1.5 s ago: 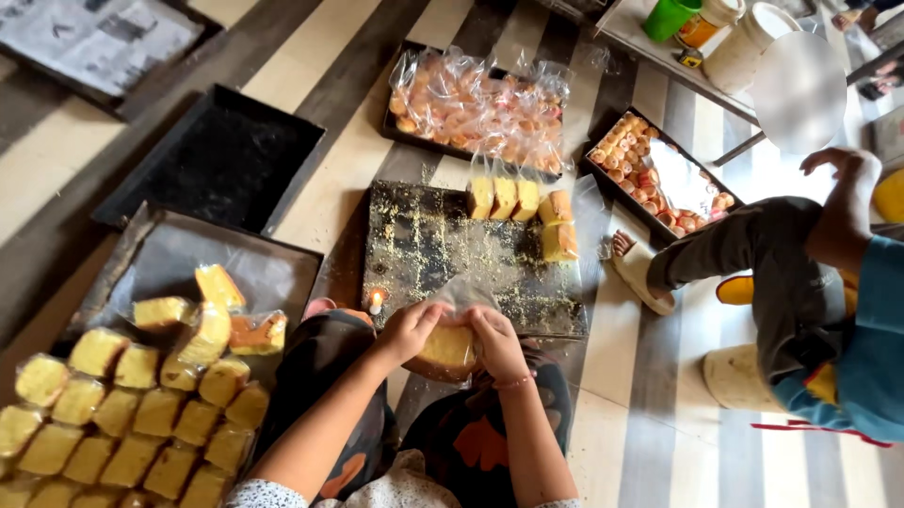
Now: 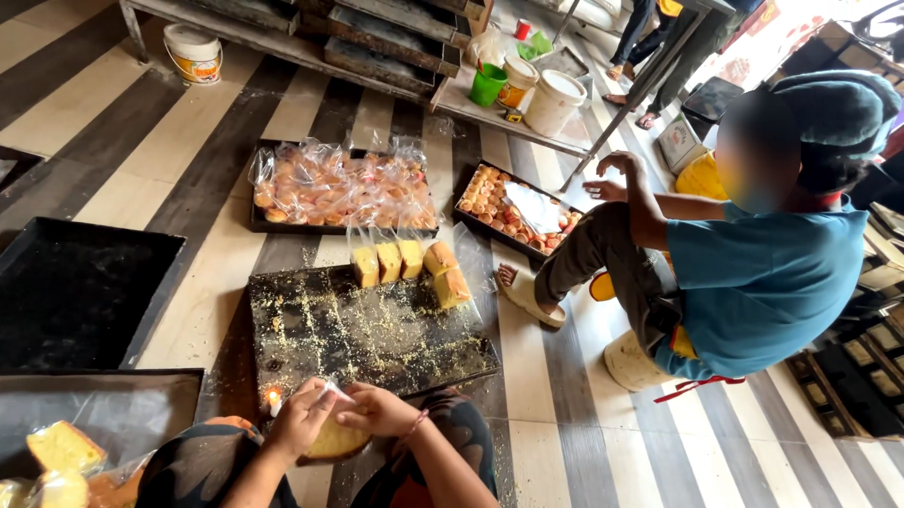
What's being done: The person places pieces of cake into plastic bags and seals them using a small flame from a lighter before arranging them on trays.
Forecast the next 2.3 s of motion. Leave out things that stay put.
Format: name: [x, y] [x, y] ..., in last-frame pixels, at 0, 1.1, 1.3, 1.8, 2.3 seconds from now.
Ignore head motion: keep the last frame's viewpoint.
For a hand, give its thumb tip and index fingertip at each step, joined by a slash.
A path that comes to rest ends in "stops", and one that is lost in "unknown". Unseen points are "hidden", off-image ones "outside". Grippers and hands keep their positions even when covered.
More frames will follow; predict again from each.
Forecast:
bagged yellow cake slice: [333, 433] [366, 431] [365, 435] [354, 436] [356, 433]
left hand: [331, 391]/[341, 404] [346, 406]/[352, 403] [344, 408]/[349, 408] [325, 421]/[335, 424] [329, 419]/[334, 420]
right hand: [341, 419]/[333, 413] [364, 374]/[358, 369] [354, 404]/[354, 404] [335, 408]/[342, 391] [336, 400]/[344, 379]

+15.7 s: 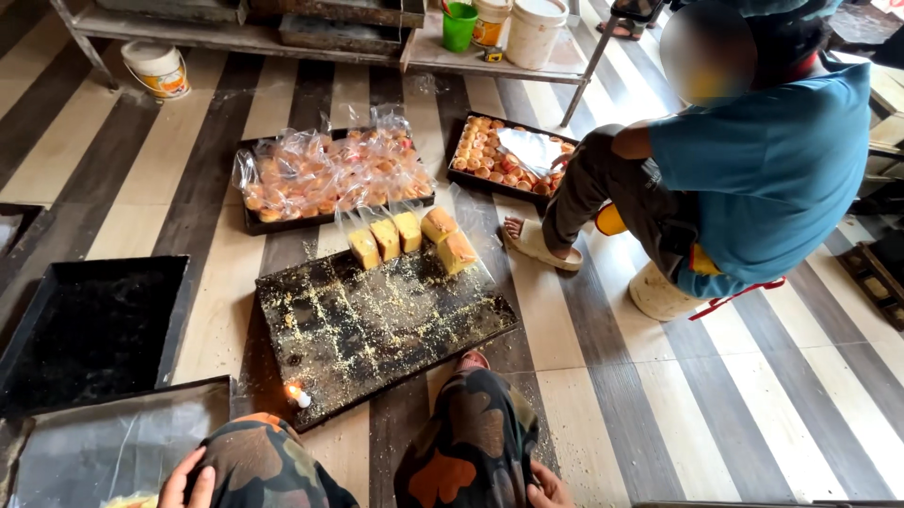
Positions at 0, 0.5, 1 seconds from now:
right hand: [531, 479]/[523, 458] [513, 435]/[528, 427] [511, 438]/[526, 409]

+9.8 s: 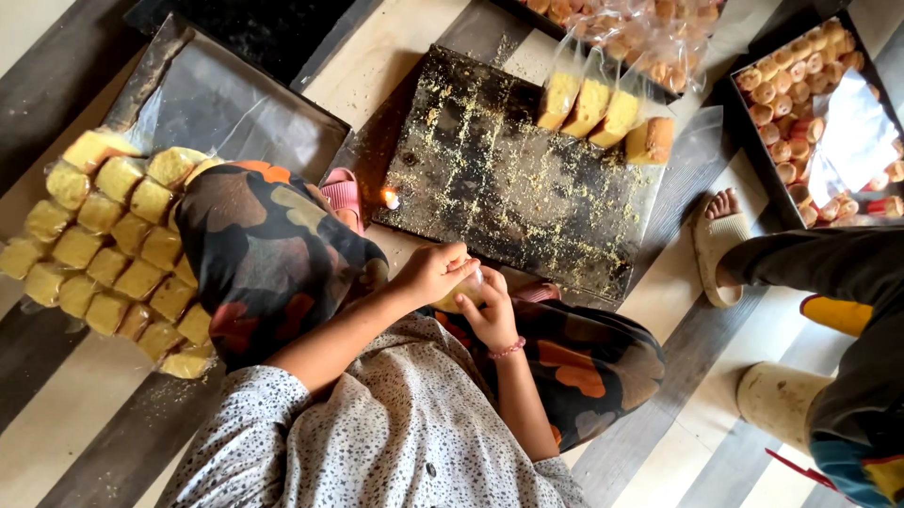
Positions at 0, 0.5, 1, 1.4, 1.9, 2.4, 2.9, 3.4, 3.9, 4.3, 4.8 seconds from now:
bagged yellow cake slice: [458, 291] [445, 306] [464, 307] [463, 283] [461, 277] [463, 280] [465, 273] [457, 268] [450, 238] stops
left hand: [475, 266]/[448, 271] [460, 260]/[454, 252] [463, 297]/[463, 288] [461, 263]/[466, 267] [457, 246]/[460, 252] [444, 251]/[447, 255] [453, 243]/[454, 248] [458, 246]/[457, 250] [456, 241]/[446, 249] [465, 259]/[453, 263] [467, 273]/[450, 276]
right hand: [458, 297]/[463, 278] [463, 291]/[457, 282] [482, 280]/[467, 280] [464, 251]/[469, 247] [453, 252]/[461, 246] [459, 242]/[462, 245] [470, 235]/[470, 238] [473, 242]/[475, 246] [463, 235]/[471, 229] [461, 233]/[465, 226] [459, 245]/[460, 224]

